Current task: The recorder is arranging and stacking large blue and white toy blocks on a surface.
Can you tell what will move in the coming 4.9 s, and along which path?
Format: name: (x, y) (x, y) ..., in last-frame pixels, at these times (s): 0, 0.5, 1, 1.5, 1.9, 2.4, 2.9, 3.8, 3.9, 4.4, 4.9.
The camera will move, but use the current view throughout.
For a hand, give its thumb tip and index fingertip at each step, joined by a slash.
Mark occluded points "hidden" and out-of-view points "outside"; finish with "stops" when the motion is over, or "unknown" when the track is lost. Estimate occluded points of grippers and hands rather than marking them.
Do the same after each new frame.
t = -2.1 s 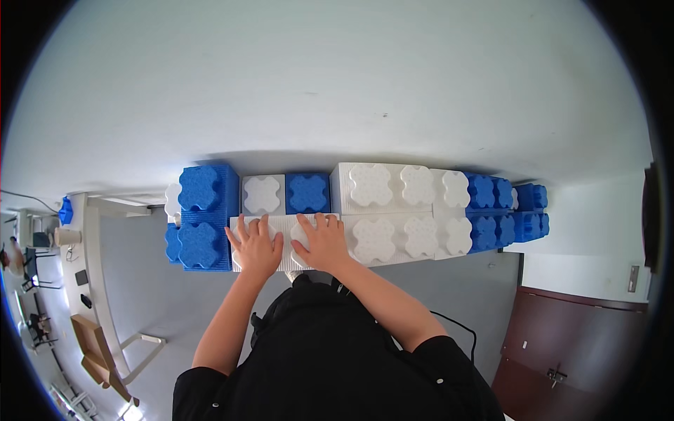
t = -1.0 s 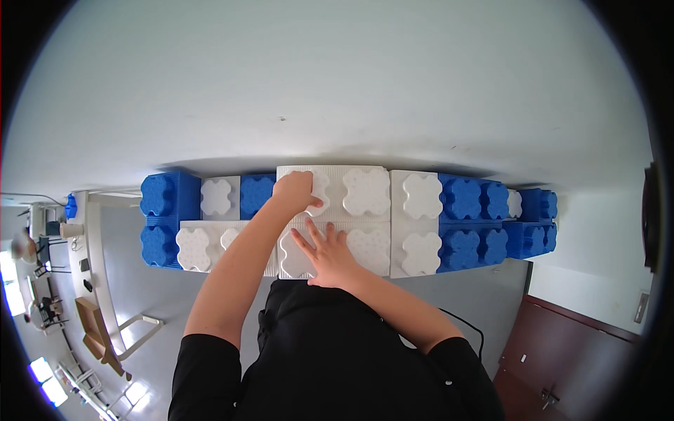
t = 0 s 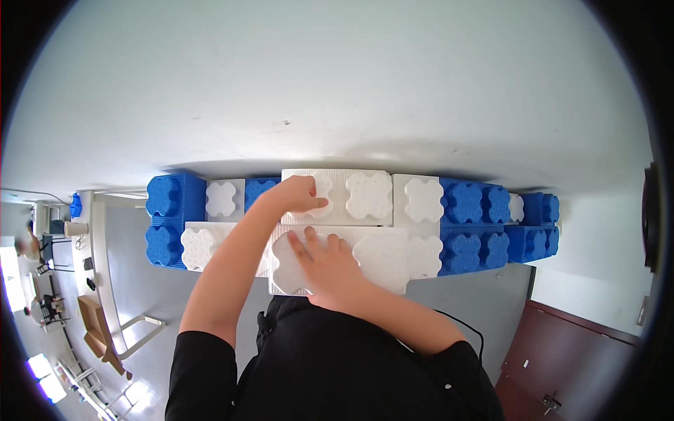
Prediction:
large white two-stud block: (337, 260) (329, 282) (196, 208) (204, 193) (213, 188) (224, 190) stops
left hand: (320, 211)/(308, 196) (295, 332)/(293, 249) (179, 244)/(163, 183) (178, 218)/(174, 164) (188, 215)/(185, 170) (218, 209)/(203, 172) (225, 211)/(205, 178) (220, 207)/(206, 178) (219, 207)/(206, 178) (219, 213)/(211, 192) (399, 275)/(416, 243)
right hand: (315, 292)/(294, 238) (297, 326)/(295, 257) (268, 231)/(272, 168) (260, 218)/(281, 185) (259, 212)/(278, 182) (260, 214)/(255, 177) (249, 229)/(252, 188) (286, 246)/(290, 212) (311, 251)/(317, 219) (400, 254)/(430, 230) (431, 239)/(441, 223)

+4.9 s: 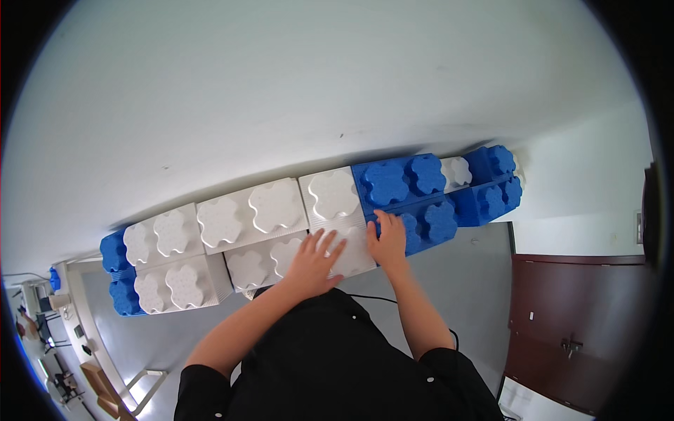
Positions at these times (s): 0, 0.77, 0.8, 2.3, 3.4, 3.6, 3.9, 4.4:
large white two-stud block: (338, 222) (340, 219) (340, 219) (308, 293) (257, 271) stops
left hand: (336, 276)/(341, 240) (347, 271)/(364, 233) (348, 272)/(364, 234) (308, 389)/(330, 333) (249, 304)/(222, 262) (252, 302)/(227, 262) (249, 295)/(225, 259) (242, 242)/(247, 193)
right hand: (363, 230)/(371, 211) (375, 225)/(376, 193) (375, 225)/(375, 193) (405, 278)/(389, 258) (317, 251)/(321, 240) (318, 251)/(322, 241) (317, 251)/(330, 237) (281, 231)/(294, 180)

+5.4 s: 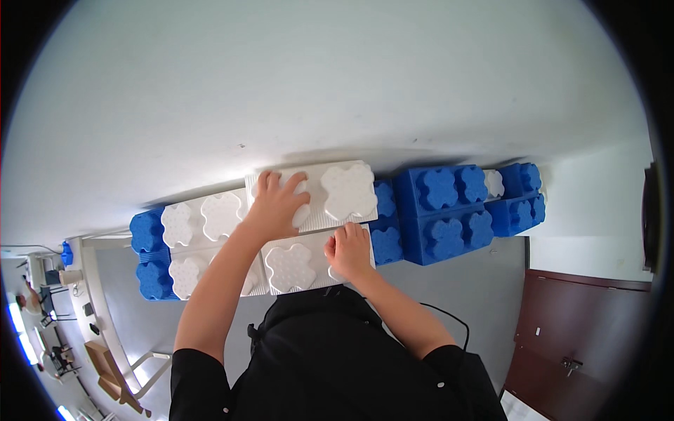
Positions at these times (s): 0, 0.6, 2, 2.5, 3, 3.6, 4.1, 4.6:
large white two-stud block: (314, 197) (241, 248) (409, 216) (396, 217) (397, 218) (393, 217) (388, 224) (388, 224)
left hand: (290, 230)/(302, 206) (228, 308)/(225, 278) (232, 261)/(214, 242) (235, 261)/(217, 245) (236, 261)/(219, 245) (237, 262)/(219, 247) (245, 294)/(221, 253) (252, 287)/(259, 245)
right hand: (331, 241)/(337, 239) (357, 233)/(360, 227) (402, 252)/(437, 239) (391, 248)/(422, 226) (395, 243)/(420, 222) (391, 219)/(400, 195) (320, 240)/(318, 217) (269, 241)/(248, 219)

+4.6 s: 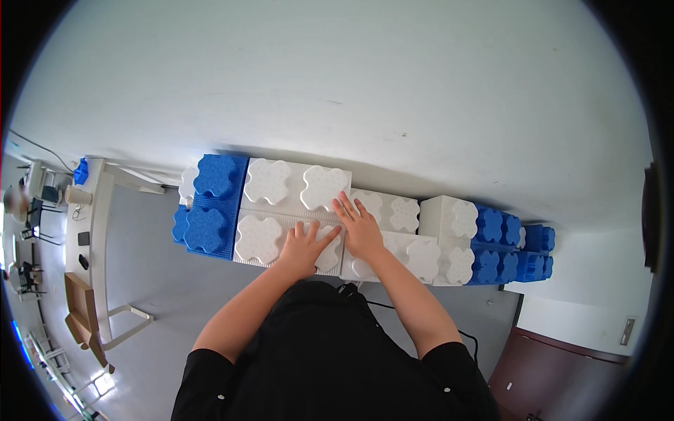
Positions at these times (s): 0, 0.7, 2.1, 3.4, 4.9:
left hand: (312, 269)/(340, 229) (281, 273)/(300, 218) (286, 207)/(273, 188) (287, 209)/(271, 194) (317, 216)/(300, 202)
right hand: (345, 228)/(335, 202) (350, 236)/(334, 203) (299, 276)/(291, 236) (262, 273)/(248, 226) (312, 268)/(288, 242)

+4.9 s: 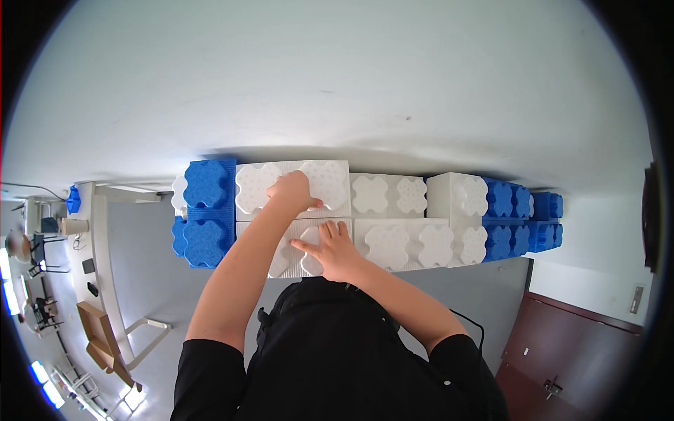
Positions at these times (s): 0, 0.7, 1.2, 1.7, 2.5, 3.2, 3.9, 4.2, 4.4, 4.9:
left hand: (320, 209)/(299, 195) (299, 197)/(282, 188) (280, 204)/(268, 186) (283, 204)/(271, 186) (320, 201)/(298, 201) (279, 196)/(263, 189) (277, 201)/(265, 187) (277, 202)/(265, 189) (282, 202)/(268, 187) (318, 205)/(283, 190)
right hand: (320, 263)/(293, 241) (314, 275)/(291, 239) (265, 271)/(240, 235) (269, 268)/(243, 237) (320, 267)/(296, 238) (293, 281)/(275, 231) (268, 266)/(242, 233) (274, 273)/(245, 231) (322, 277)/(297, 227) (328, 264)/(300, 234)

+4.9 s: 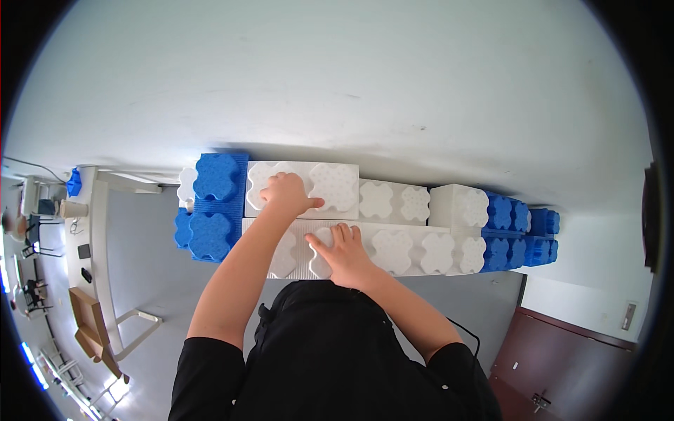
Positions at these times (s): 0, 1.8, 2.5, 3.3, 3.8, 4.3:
large white two-stud block: (301, 248) (414, 191) (415, 191) (410, 195) stops
left hand: (323, 206)/(289, 190) (233, 237)/(208, 215) unknown
right hand: (330, 265)/(305, 233) (436, 221)/(441, 169) (421, 211)/(427, 177) (404, 192)/(408, 170) (382, 175)/(396, 175) (403, 184)/(417, 173)

